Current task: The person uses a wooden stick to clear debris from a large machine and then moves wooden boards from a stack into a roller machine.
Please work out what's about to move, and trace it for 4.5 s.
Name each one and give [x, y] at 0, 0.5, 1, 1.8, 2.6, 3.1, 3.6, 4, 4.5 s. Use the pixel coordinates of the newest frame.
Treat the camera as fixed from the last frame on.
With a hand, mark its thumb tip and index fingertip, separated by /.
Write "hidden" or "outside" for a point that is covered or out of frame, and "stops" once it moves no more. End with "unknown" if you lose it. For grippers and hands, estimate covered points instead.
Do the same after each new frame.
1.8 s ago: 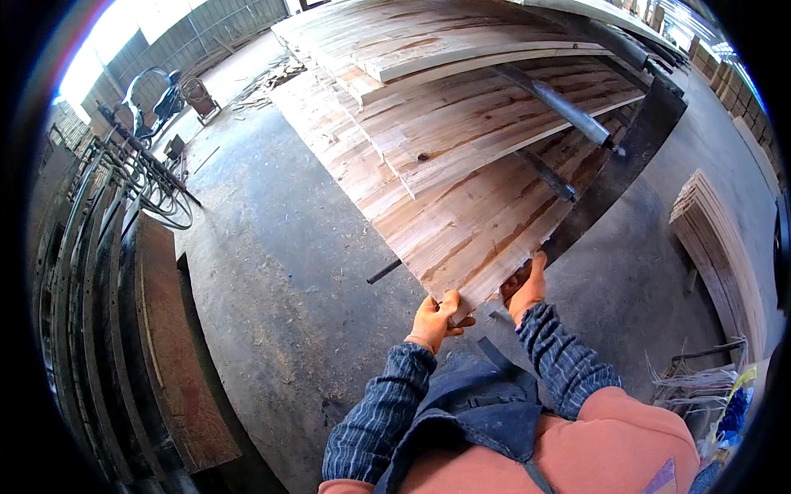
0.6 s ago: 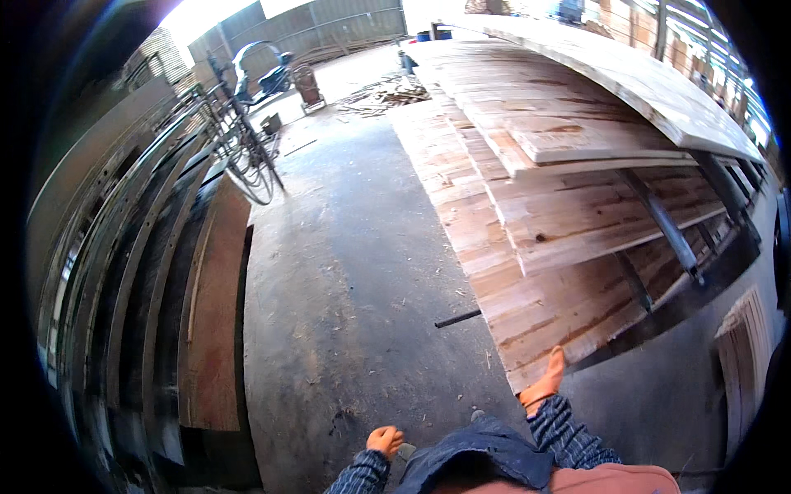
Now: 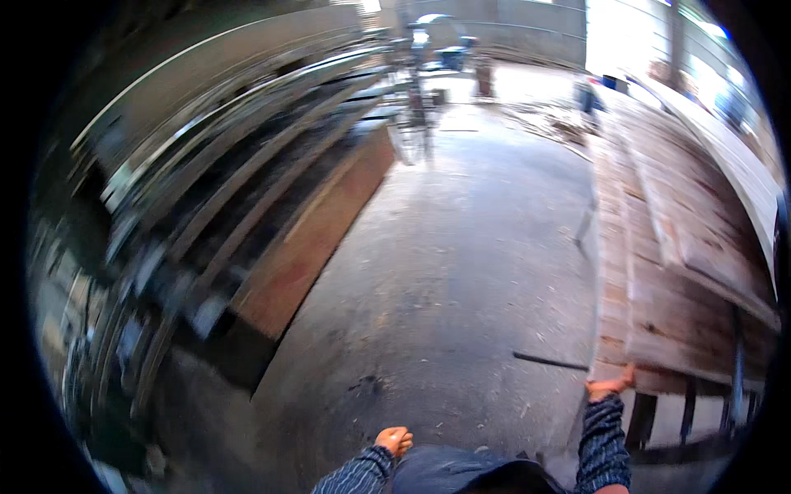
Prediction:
large glued wooden panel: [614, 272] [625, 264] [617, 245] hidden hidden hidden [635, 252] stops
metal rod with T-handle: hidden hidden hidden hidden hidden hidden outside outside [358, 472]
left hand: [406, 429]/[405, 436] [399, 469]/[402, 470] [388, 479]/[392, 477] outside unknown
right hand: [633, 364]/[623, 355] [636, 357]/[623, 356] [618, 338]/[601, 335] [344, 493]/[349, 492] [418, 486]/[422, 482] outside outside [460, 489]/[464, 491] [519, 454]/[516, 454]

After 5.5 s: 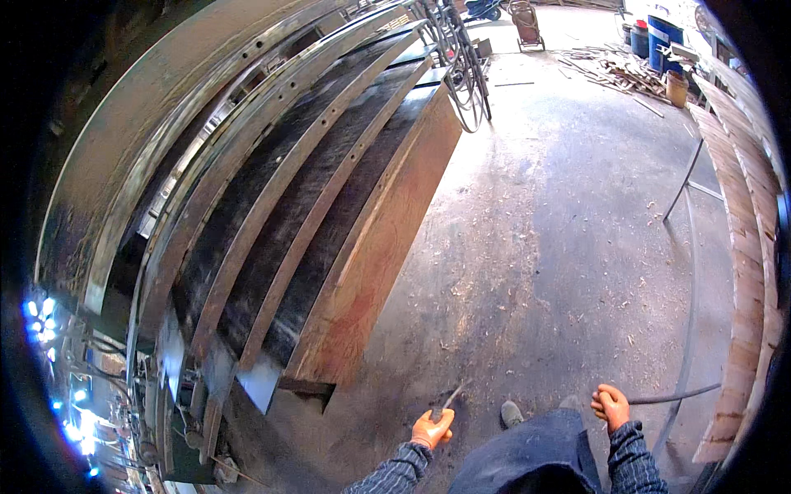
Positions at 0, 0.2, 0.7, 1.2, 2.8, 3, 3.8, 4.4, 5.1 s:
metal rod with T-handle: [452, 396] [462, 347] [464, 329] [475, 320] [436, 54] [438, 49] [446, 47] [448, 45] [455, 55]
left hand: [452, 413]/[450, 418] [454, 370]/[454, 376] [447, 330]/[449, 334] [475, 326]/[472, 331] [481, 63]/[472, 61] [471, 53]/[462, 51] [463, 36]/[456, 39] [463, 39]/[459, 40] [483, 57]/[473, 52]
right hand: [602, 394]/[600, 388] [606, 384]/[603, 381] [601, 377]/[598, 378] [582, 350]/[578, 352] [427, 66]/[421, 71] [427, 58]/[423, 62] [423, 53]/[430, 54] [422, 51]/[429, 52] [436, 61]/[429, 68]

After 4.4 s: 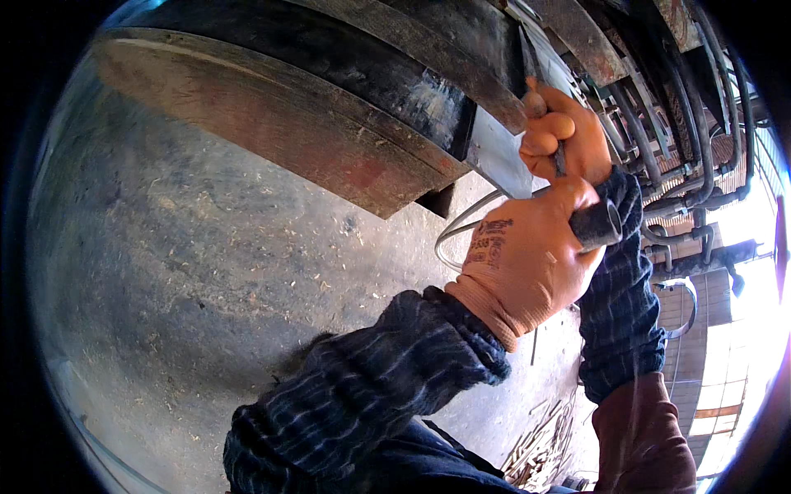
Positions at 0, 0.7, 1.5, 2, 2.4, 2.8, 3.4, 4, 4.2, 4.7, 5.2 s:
metal rod with T-handle: [550, 136] [483, 142] [312, 329] [461, 207] [389, 135] [416, 188] [485, 167] [470, 164] [456, 176] [385, 236] [296, 268]
left hand: [593, 233]/[586, 215] [488, 296]/[507, 252] [249, 455]/[249, 449] [475, 317]/[473, 295] [454, 250]/[440, 220] [443, 307]/[438, 284] [502, 271]/[491, 255] [484, 268]/[476, 250] [466, 283]/[459, 250] [399, 363]/[385, 325] [324, 434]/[314, 401]
right hand: [540, 82]/[539, 105] [489, 107]/[474, 99] [312, 299]/[292, 284] [479, 155]/[465, 161] [376, 100]/[370, 115] [422, 124]/[409, 137] [488, 119]/[475, 125] [471, 125]/[463, 131] [457, 135]/[455, 137] [385, 198]/[394, 164] [303, 228]/[328, 180]

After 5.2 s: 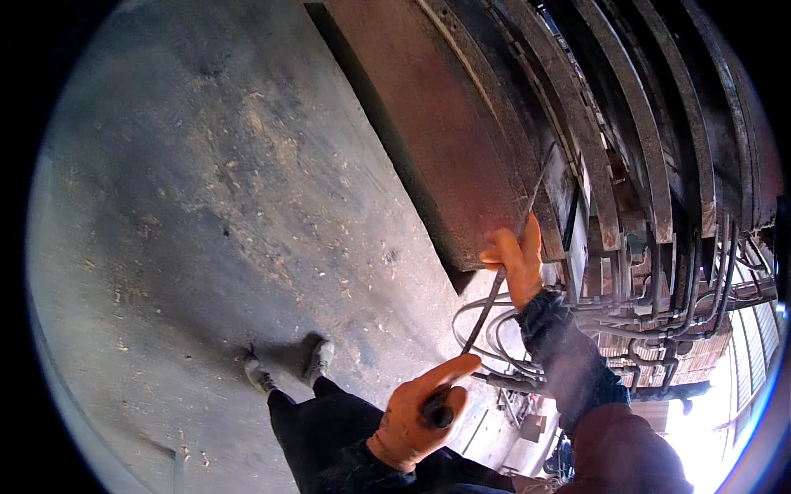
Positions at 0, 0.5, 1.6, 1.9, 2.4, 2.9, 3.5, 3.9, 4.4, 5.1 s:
metal rod with T-handle: [509, 253] [516, 224] outside hidden hidden hidden hidden hidden hidden hidden
left hand: [469, 391]/[469, 359] [472, 318]/[474, 287] unknown
right hand: [501, 233]/[515, 215] [497, 218]/[530, 202] outside outside unknown

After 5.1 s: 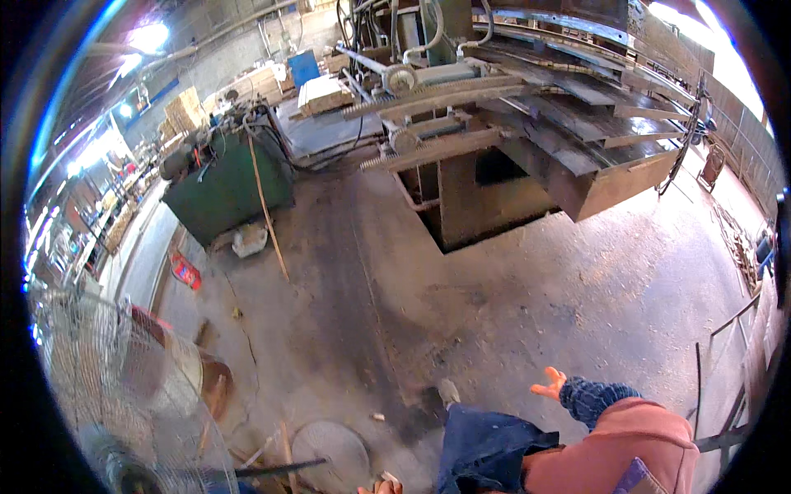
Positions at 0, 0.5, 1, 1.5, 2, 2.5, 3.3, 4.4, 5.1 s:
left hand: [373, 482]/[368, 479] [350, 415]/[332, 417] [306, 373]/[300, 374] [281, 241]/[279, 244] [285, 246]/[283, 249] [287, 169]/[289, 171] [300, 160]/[300, 164] [312, 122]/[311, 125] [308, 110]/[308, 110]
right hand: [532, 390]/[542, 375] [471, 294]/[485, 292] [364, 251]/[375, 253] [394, 259]/[401, 264] [355, 169]/[361, 173] [371, 176]/[372, 177] [352, 107]/[357, 110] [360, 103]/[359, 103] [346, 98]/[347, 101]

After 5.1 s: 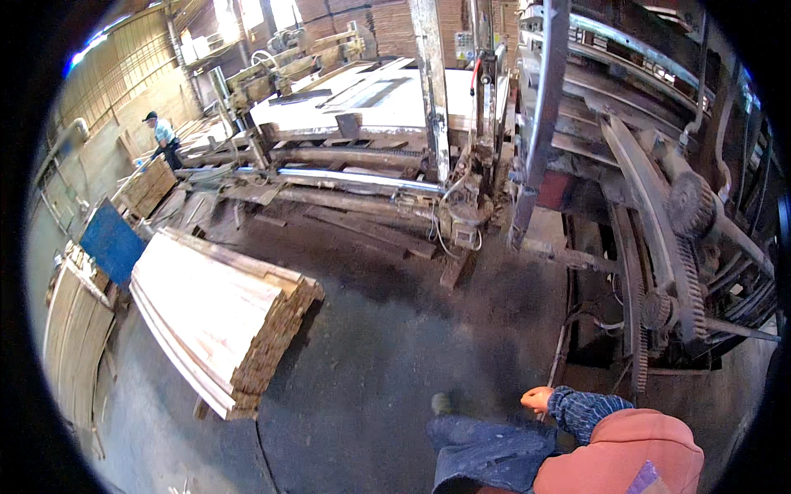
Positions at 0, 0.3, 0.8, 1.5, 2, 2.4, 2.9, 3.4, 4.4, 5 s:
long wooden stick: outside outside outside outside outside outside outside outside [477, 477] [280, 238]
left hand: outside [349, 463]/[345, 463] [307, 422]/[308, 421] [290, 402]/[297, 403] [305, 418]/[311, 419] [320, 445]/[324, 447] [294, 367]/[298, 362] [337, 327]/[344, 327] [383, 432]/[410, 424] [163, 347]/[162, 348]
right hand: [520, 401]/[521, 403] [495, 362]/[499, 366] [441, 351]/[446, 357] [407, 356]/[416, 360] [440, 355]/[449, 359] [451, 363]/[458, 367] [443, 371]/[441, 377] [373, 489]/[379, 491] [457, 464]/[458, 464] [214, 323]/[213, 319]

